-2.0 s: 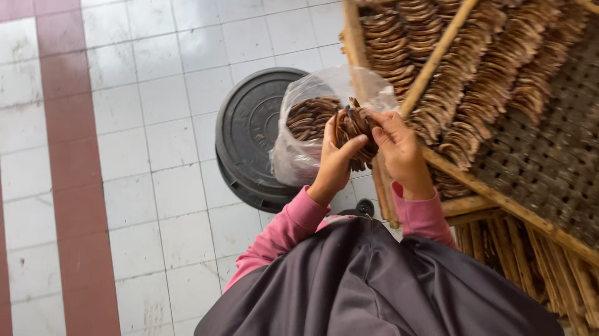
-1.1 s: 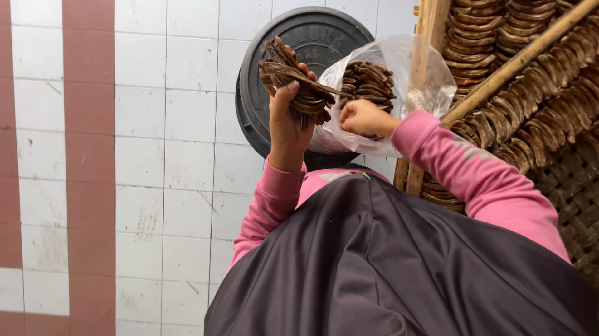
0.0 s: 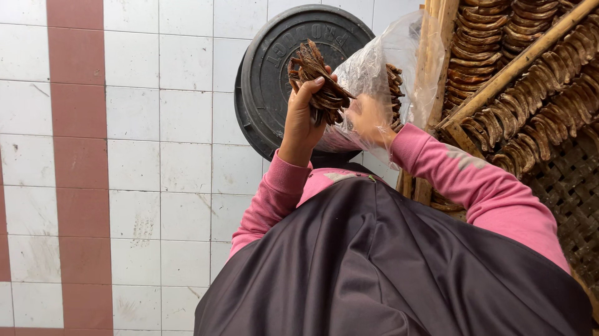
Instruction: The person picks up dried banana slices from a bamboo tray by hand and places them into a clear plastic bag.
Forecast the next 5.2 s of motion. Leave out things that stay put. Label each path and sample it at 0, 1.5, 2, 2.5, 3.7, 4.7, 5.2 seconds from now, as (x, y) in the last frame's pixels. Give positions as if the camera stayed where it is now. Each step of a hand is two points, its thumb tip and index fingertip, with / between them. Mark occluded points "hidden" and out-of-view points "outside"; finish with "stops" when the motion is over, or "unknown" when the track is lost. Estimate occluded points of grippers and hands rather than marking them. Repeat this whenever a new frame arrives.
bunch of dried banana slices: (318, 84) (427, 74) (347, 100) (351, 93) (352, 86) (350, 84) (345, 89)
left hand: (318, 81)/(322, 66) (431, 60)/(431, 59) (348, 99)/(345, 80) (356, 82)/(351, 68) (357, 82)/(353, 67) (359, 78)/(349, 63) (355, 81)/(346, 66)
right hand: (348, 112)/(353, 110) (441, 63)/(425, 52) (362, 92)/(358, 86) (372, 118)/(373, 115) (371, 90)/(370, 80) (349, 121)/(347, 113) (354, 112)/(347, 107)

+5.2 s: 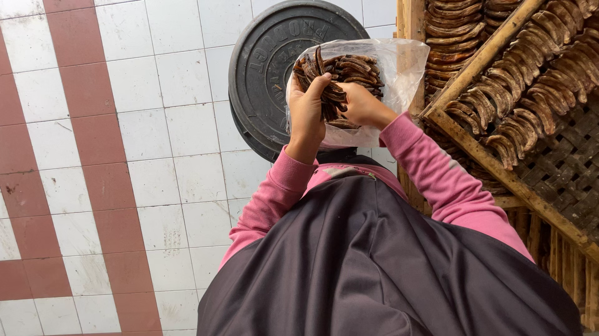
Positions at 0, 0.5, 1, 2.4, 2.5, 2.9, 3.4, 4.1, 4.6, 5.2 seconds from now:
right hand: (336, 105)/(328, 101) (336, 85)/(336, 80) (344, 67)/(336, 60) (328, 99)/(326, 95) (331, 97)/(326, 92) (333, 96)/(324, 86) (338, 81)/(334, 66) (340, 75)/(335, 70) (328, 95)/(325, 69) (337, 70)/(330, 60)

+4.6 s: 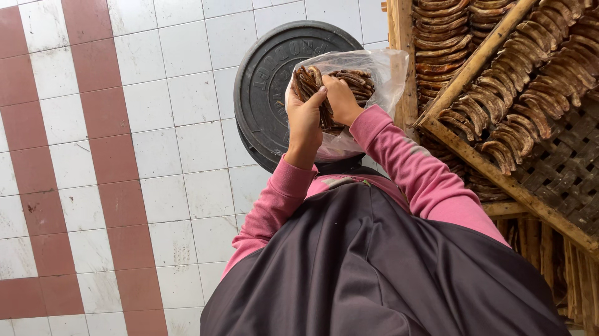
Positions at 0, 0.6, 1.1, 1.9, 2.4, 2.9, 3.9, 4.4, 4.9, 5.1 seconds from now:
bunch of dried banana slices: (312, 91) (314, 90) (318, 86) (314, 82) (314, 81) (316, 77) (304, 79) (301, 78) (307, 77) (308, 75)
left hand: (324, 88)/(309, 70) (318, 85)/(310, 71) (337, 95)/(329, 79) (330, 83)/(321, 67) (330, 82)/(324, 69) (331, 79)/(327, 66) (313, 77)/(305, 60) (312, 79)/(306, 63) (316, 76)/(311, 62) (318, 75)/(311, 59)
right hand: (326, 106)/(323, 81) (332, 82)/(325, 73) (335, 80)/(329, 76) (316, 89)/(313, 76) (330, 91)/(323, 78) (340, 72)/(326, 75) (329, 89)/(334, 85) (320, 86)/(317, 85) (325, 92)/(324, 76) (319, 84)/(318, 79)

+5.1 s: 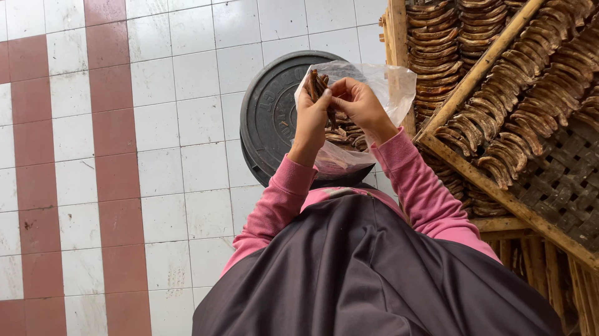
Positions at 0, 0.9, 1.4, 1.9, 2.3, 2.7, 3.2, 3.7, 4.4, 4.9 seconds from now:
bunch of dried banana slices: (319, 90) (319, 92) (330, 88) (336, 97) (341, 96) (355, 95) (332, 84) (357, 84) (355, 86) (352, 86)
left hand: (328, 90)/(322, 77) (332, 97)/(323, 75) (343, 96)/(332, 72) (346, 101)/(335, 73) (353, 104)/(339, 77) (368, 103)/(353, 73) (354, 92)/(330, 59) (369, 87)/(355, 62) (364, 88)/(357, 72) (347, 86)/(346, 71)
right hand: (329, 98)/(328, 93) (327, 99)/(327, 92) (324, 112)/(319, 101) (338, 107)/(336, 103) (368, 136)/(377, 127) (382, 109)/(385, 91) (387, 89)/(383, 80) (373, 143)/(374, 144) (369, 111)/(364, 109) (361, 88)/(357, 83)

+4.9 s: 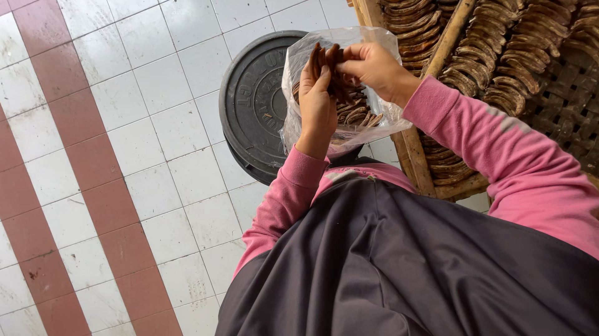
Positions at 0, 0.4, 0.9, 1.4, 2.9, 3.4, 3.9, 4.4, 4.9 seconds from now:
bunch of dried banana slices: (328, 65) (310, 66) (318, 64) (324, 69) (321, 63) (320, 71) (308, 64) (320, 65) (327, 72)
left hand: (322, 67)/(319, 50) (321, 67)/(314, 57) (330, 69)/(316, 55) (337, 78)/(318, 58) (328, 69)/(316, 49) (325, 73)/(318, 56) (314, 69)/(309, 52) (325, 71)/(317, 59) (326, 77)/(320, 61)
right hand: (338, 66)/(333, 61) (352, 79)/(345, 75) (370, 117)/(368, 116) (359, 72)/(350, 58) (340, 76)/(327, 54) (336, 80)/(326, 57) (354, 101)/(354, 98) (346, 94)/(347, 92) (347, 82)/(346, 80)

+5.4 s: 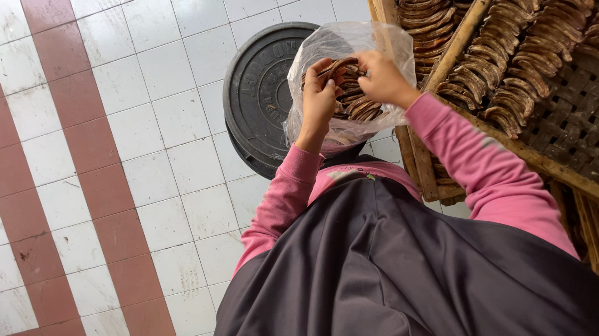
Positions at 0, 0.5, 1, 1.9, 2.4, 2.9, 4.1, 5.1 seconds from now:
handful of dried banana slices: outside outside outside outside outside outside outside (386, 68)
left hand: (332, 81)/(330, 61) (358, 96)/(343, 66) (407, 104)/(407, 81) (522, 141)/(522, 126) (577, 119)/(573, 108) (575, 115)/(571, 103) (568, 59)/(551, 50) (397, 69)/(398, 53)
right hand: (360, 75)/(348, 62) (369, 96)/(367, 94) (429, 49)/(426, 46) (566, 69)/outside (567, 64)/outside (570, 59)/outside (552, 70)/(552, 56) (408, 76)/(410, 57)

